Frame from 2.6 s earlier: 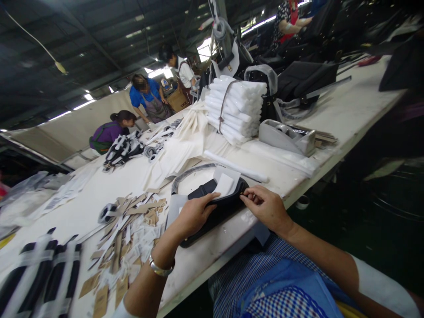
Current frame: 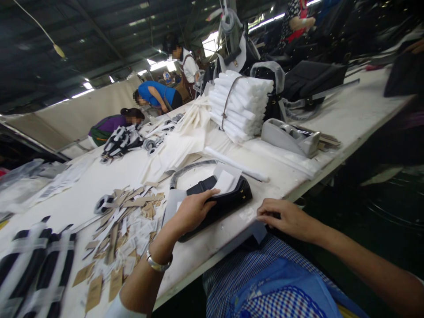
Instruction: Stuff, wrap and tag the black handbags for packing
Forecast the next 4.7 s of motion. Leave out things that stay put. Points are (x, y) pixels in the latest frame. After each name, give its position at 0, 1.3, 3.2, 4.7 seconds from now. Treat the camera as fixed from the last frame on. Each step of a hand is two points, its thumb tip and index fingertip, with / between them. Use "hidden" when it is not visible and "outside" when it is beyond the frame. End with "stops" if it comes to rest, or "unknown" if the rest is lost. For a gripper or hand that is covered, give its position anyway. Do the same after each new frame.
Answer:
flat white foam pad: (222, 184) (221, 185) (203, 198) (207, 203)
left hand: (214, 203)/(219, 192) (214, 204)/(220, 193) (205, 210)/(223, 192) (223, 213)/(230, 195)
right hand: (258, 216)/(259, 220) (296, 228)/(290, 219) (286, 187)/(278, 183) (240, 202)/(227, 191)

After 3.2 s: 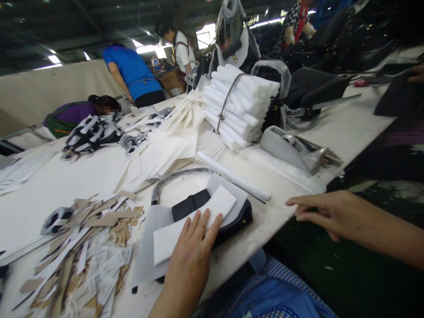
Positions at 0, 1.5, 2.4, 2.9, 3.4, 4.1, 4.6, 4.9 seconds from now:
flat white foam pad: (195, 223) (199, 229) (204, 223) stops
piece of clear tape: (258, 261) (258, 261) (258, 261) (258, 261) (258, 261) (258, 261) (261, 271) (275, 269)
left hand: (196, 241)/(220, 216) (219, 243)/(228, 220) (227, 238)/(229, 218) (227, 237)/(227, 217) (226, 237)/(228, 217) (226, 242)/(227, 216) stops
right hand: (298, 216)/(286, 208) (240, 227)/(225, 214) (203, 180)/(203, 181) (203, 181)/(204, 176) (216, 185)/(209, 178) (270, 253)/(249, 256) (265, 256)/(250, 257) (268, 259)/(251, 260)

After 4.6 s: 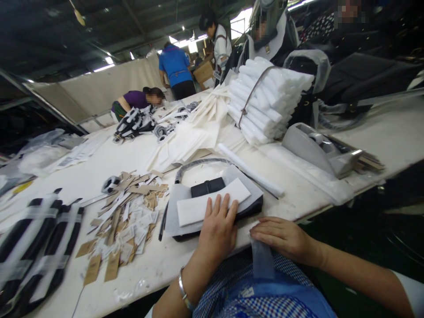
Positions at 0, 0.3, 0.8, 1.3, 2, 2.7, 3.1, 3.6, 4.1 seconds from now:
piece of clear tape: (262, 254) (274, 252) hidden hidden (238, 195) (246, 219) (248, 213) (243, 202) (247, 204)
left hand: (234, 223)/(237, 202) (234, 223)/(237, 200) (240, 217)/(238, 199) (236, 210)/(238, 200) (238, 220)/(238, 200) (241, 222)/(246, 206) (240, 220)/(245, 206) (240, 222)/(244, 206) (246, 215)/(246, 202)
right hand: (267, 241)/(252, 237) (268, 242)/(252, 238) (222, 167)/(222, 162) (218, 164)/(218, 157) (244, 192)/(236, 196) (260, 225)/(248, 221) (231, 190)/(222, 184) (249, 216)/(234, 195) (252, 208)/(236, 194)

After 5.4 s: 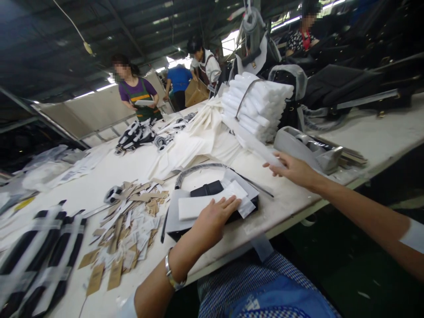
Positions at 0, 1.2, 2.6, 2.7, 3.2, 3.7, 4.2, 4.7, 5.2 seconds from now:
piece of clear tape: (262, 247) (262, 247) (262, 247) (262, 247) (262, 247) (262, 247) (270, 252) (276, 249) (243, 197)
left hand: (217, 219)/(242, 200) (220, 220)/(240, 203) (231, 218)/(243, 203) (231, 218)/(243, 204) (242, 217)/(241, 202) (237, 212)/(241, 203) (236, 211)/(240, 203) stops
right hand: (270, 167)/(266, 163) (252, 224)/(237, 220) (273, 237)/(262, 232) (267, 225)/(260, 218) (248, 207)/(243, 205) (268, 226)/(254, 220) (270, 241)/(255, 239) (277, 238)/(260, 237) (242, 193)/(235, 197)

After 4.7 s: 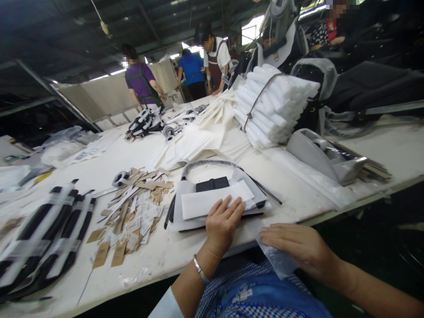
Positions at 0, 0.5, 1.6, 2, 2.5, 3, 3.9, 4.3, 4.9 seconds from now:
piece of clear tape: (277, 256) (251, 199) (245, 198) stops
left hand: (240, 212)/(245, 204) (237, 212)/(242, 205) (235, 210)/(240, 202) (235, 209)/(240, 197) (234, 209)/(240, 198) (234, 209)/(240, 198) (237, 210)/(240, 202) stops
right hand: (280, 245)/(262, 241) (248, 194)/(240, 197) (244, 175)/(244, 171) (339, 139)/(343, 149) (356, 115)/(353, 116) (395, 153)/(396, 161) (277, 196)/(280, 196) (238, 193)/(238, 191) (234, 195)/(234, 183)

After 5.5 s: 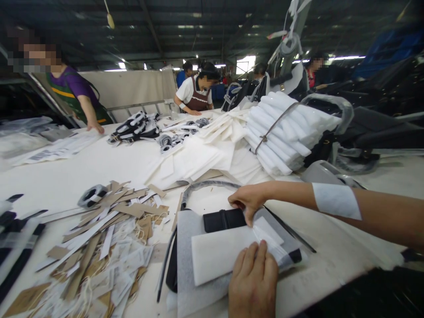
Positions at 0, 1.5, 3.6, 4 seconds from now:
black handbag with protective wrap: (232, 249) (229, 251) (222, 231) (222, 230)
flat white foam pad: (235, 249) (229, 249) (220, 226) (221, 224)
left hand: (273, 269)/(273, 257) (273, 269)/(275, 263) (200, 269)/(205, 257) (200, 268)/(206, 254)
right hand: (251, 231)/(241, 209) (266, 256)/(246, 237) (345, 214)/(340, 218) (325, 241)/(317, 241)

